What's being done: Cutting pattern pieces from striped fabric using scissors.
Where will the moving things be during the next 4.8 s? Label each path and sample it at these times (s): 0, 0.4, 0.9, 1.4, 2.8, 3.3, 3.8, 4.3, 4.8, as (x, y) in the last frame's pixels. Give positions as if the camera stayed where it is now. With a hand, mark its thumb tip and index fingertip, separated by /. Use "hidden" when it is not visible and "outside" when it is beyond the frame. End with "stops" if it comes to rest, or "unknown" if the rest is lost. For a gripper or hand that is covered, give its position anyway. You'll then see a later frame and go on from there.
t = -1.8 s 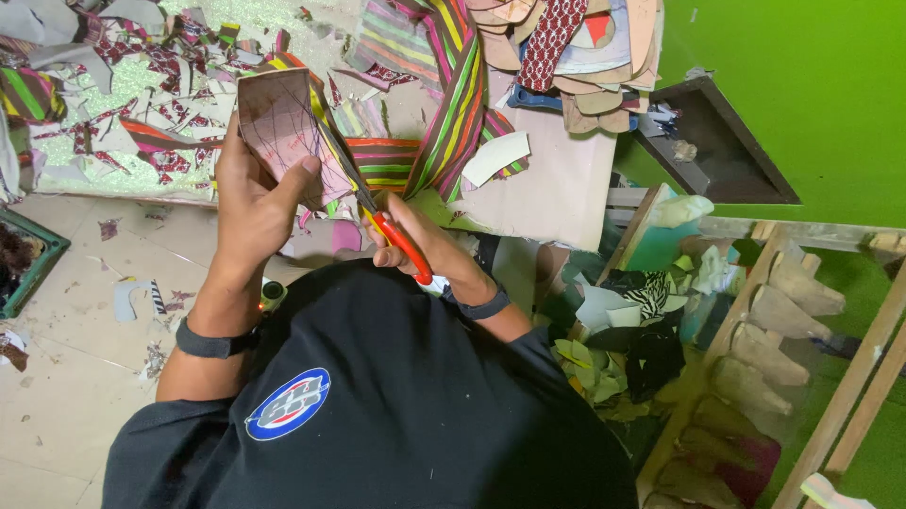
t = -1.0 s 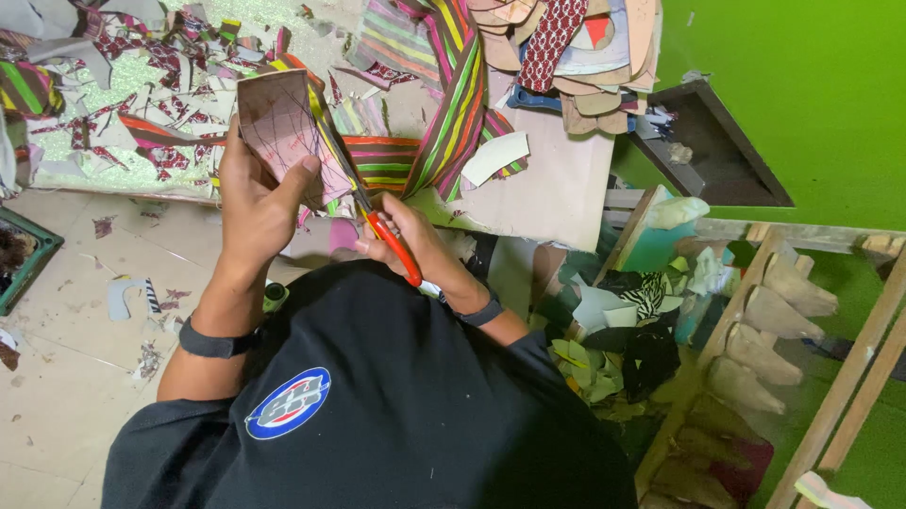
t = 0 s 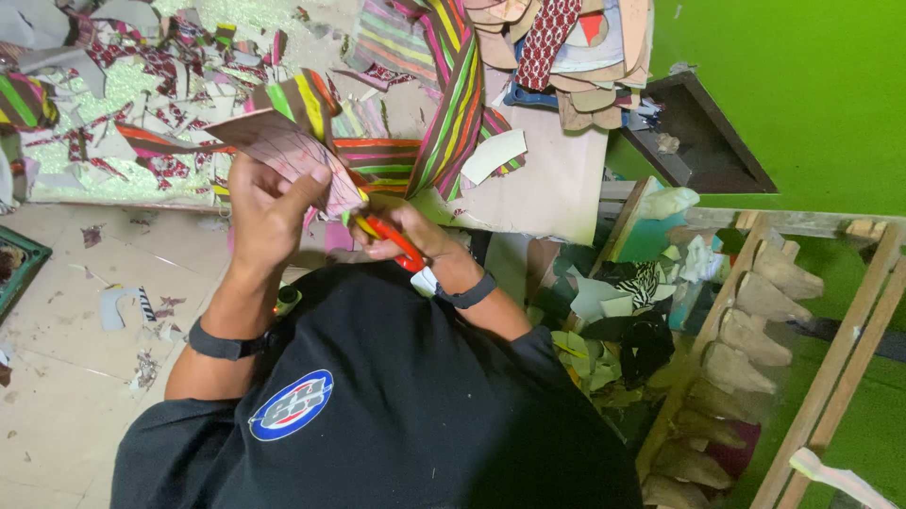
scissors with orange and yellow handles: (365, 218) (347, 210) (313, 208) (245, 213) (205, 215) (217, 215) (236, 219) (218, 222) (236, 220)
pink pattern card with striped fabric piece: (294, 148) (256, 127) (202, 112) (142, 110) (100, 121) (108, 130) (122, 130) (129, 136) (107, 129)
left hand: (323, 169)/(300, 141) (292, 149)/(272, 104) (223, 144)/(202, 73) (157, 138)/(152, 87) (114, 144)/(85, 68) (122, 150)/(100, 78) (136, 158)/(120, 85) (140, 164)/(132, 97) (126, 162)/(98, 88)
right hand: (371, 254)/(354, 228) (358, 235)/(339, 218) (316, 246)/(301, 210) (243, 259)/(244, 228) (191, 260)/(207, 237) (206, 271)/(210, 236) (226, 253)/(229, 241) (198, 276)/(214, 242) (245, 224)/(232, 237)

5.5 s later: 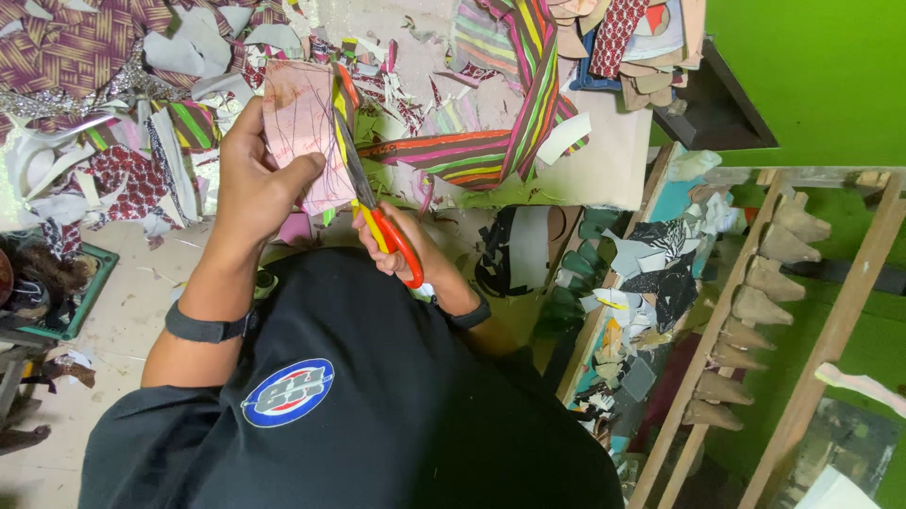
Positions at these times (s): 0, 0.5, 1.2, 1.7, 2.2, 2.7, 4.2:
scissors with orange and yellow handles: (368, 205) (370, 204) (376, 207) (374, 209) (419, 185) (476, 178) (554, 139)
pink pattern card with striped fabric piece: (309, 133) (313, 135) (324, 140) (294, 120) (289, 105) (378, 119) (474, 116)
left hand: (322, 156)/(306, 103) (326, 157)/(312, 103) (336, 162)/(320, 106) (310, 142)/(284, 78) (305, 132)/(284, 64) (373, 127)/(359, 107) (481, 118)/(453, 71)
right hand: (371, 234)/(359, 228) (377, 245)/(360, 224) (389, 211)/(368, 227) (381, 248)/(365, 223) (423, 208)/(419, 197) (473, 203)/(479, 185) (556, 166)/(532, 139)

